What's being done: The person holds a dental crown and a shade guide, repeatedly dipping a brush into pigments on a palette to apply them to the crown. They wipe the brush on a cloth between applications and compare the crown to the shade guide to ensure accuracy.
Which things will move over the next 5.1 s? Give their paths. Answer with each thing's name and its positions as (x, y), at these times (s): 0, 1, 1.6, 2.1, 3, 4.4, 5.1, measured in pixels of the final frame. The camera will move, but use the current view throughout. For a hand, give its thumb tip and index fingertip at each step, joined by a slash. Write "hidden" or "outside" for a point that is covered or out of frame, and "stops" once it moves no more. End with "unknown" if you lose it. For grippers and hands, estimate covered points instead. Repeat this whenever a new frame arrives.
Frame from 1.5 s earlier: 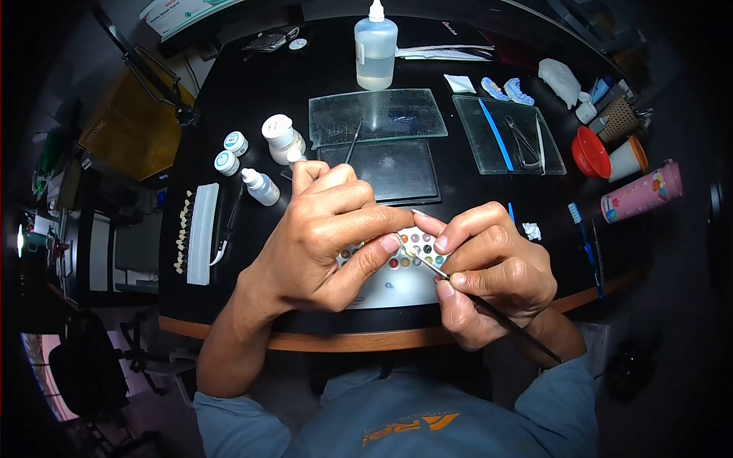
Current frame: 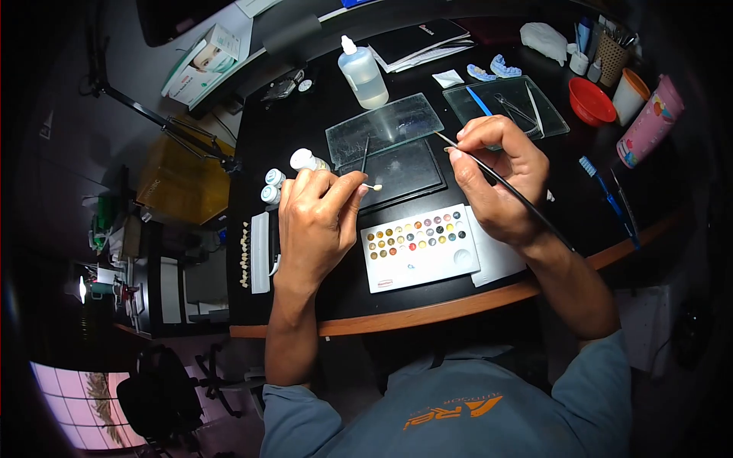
thin black paintbrush: (506, 187) (579, 179) (539, 230) (543, 240) (440, 367) (428, 360) (442, 377)
dental crown on metal holder: (377, 187) (339, 279) (363, 332) (371, 346) (370, 360) (369, 369) (370, 379)
tooth shade guide tab: hidden (511, 244) (488, 223) (484, 229) (404, 369) (388, 370) (387, 380)
left hand: (362, 189)/(358, 180) (338, 287)/(345, 288) (356, 340)/(355, 328) (364, 355)/(366, 346) (365, 368)/(365, 360) (360, 374)/(361, 367) (366, 383)/(366, 376)
right hand: (454, 156)/(460, 153) (515, 166)/(503, 150) (496, 221)/(504, 218) (495, 220)/(507, 220) (394, 374)/(411, 371) (381, 369)/(390, 367) (389, 383)/(404, 380)

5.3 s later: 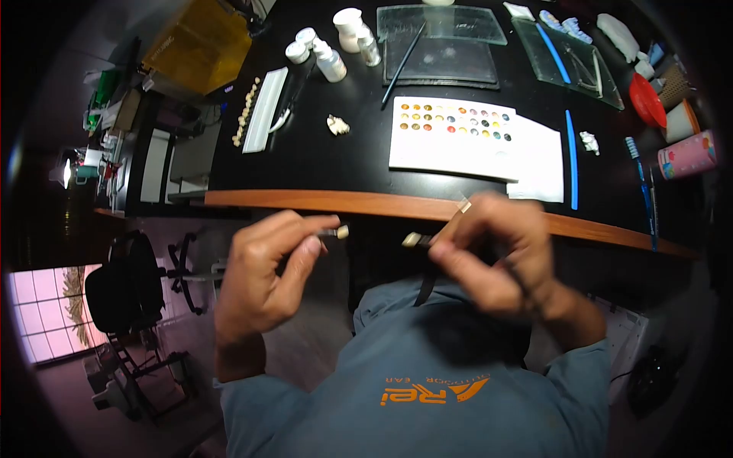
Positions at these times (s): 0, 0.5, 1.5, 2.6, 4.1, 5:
thin black paintbrush: (511, 270) (543, 97) hidden (548, 103) (536, 127) (581, 97)
dental crown on metal holder: (341, 231) (414, 69) (418, 82) (425, 82) (442, 27) (475, 28)
tooth shade guide tab: (424, 240) (455, 68) hidden (446, 77) (494, 92) (509, 60)
left hand: (314, 242)/(332, 222) (395, 58)/(395, 56) (399, 71)/(402, 73) (406, 70)/(406, 69) (422, 25)/(439, 31) (453, 26)/(473, 34)
right hand: (442, 245)/(456, 251) (462, 77)/(483, 80) unknown

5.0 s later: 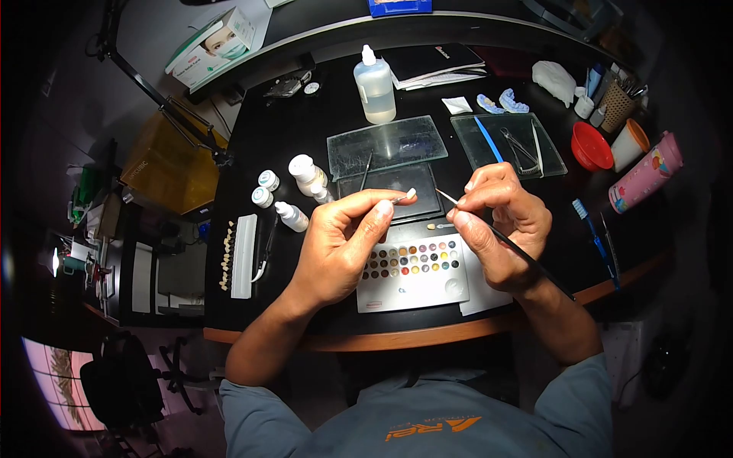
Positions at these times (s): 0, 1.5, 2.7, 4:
thin black paintbrush: (507, 242) (421, 248) (415, 261) (454, 268)
dental crown on metal holder: (410, 194) (353, 189) (363, 197) (387, 242)
left hand: (390, 204)/(410, 196) (325, 195)/(325, 192) (334, 204)/(332, 203) (363, 237)/(375, 232)
right hand: (459, 220)/(465, 210) (384, 255)/(385, 250) (386, 260)/(383, 260) (409, 262)/(421, 255)

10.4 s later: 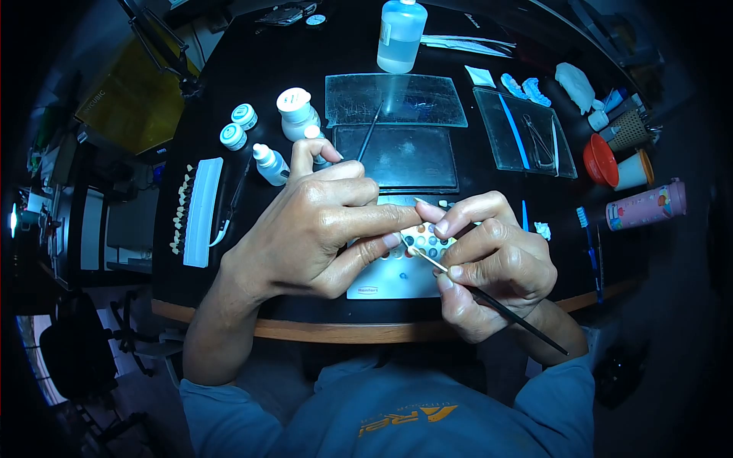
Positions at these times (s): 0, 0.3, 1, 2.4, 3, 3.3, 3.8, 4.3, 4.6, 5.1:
right hand: (441, 278)/(455, 281) (440, 278)/(454, 279) (441, 278)/(451, 282) (442, 279)/(453, 282) (462, 286)/(468, 284) (454, 288)/(462, 287) (452, 288)/(462, 288) (450, 289)/(461, 290) (451, 291)/(463, 293) (461, 285)/(474, 284)

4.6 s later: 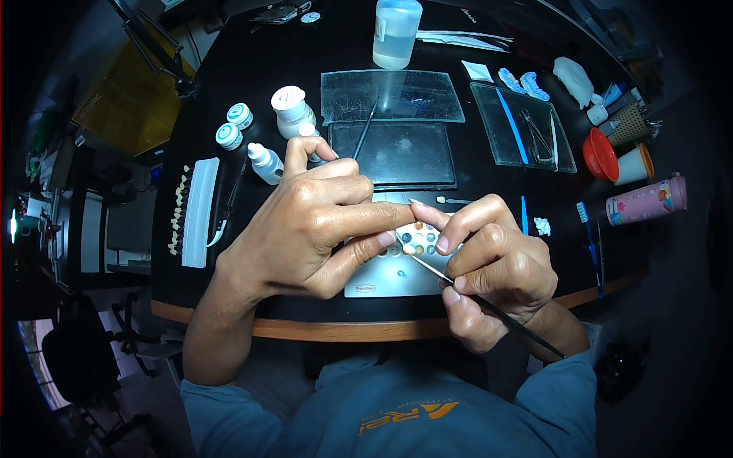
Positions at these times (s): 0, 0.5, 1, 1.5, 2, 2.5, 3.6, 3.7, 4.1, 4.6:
thin black paintbrush: (487, 305) (494, 295) (491, 299) (491, 300) (491, 301) (490, 301) (496, 303) (497, 302) (515, 268) (496, 274)
dental crown on metal holder: (408, 248) (409, 252) (408, 252) (409, 251) (409, 250) (409, 250) (407, 254) (407, 255) (376, 193) (364, 178)
left hand: (383, 240)/(400, 225) (377, 241)/(401, 219) (383, 242)/(394, 229) (379, 245)/(400, 225) (385, 244)/(397, 228) (384, 245)/(393, 235) (381, 241)/(394, 229) (380, 240)/(395, 226) (356, 190)/(364, 170) (349, 177)/(354, 160)

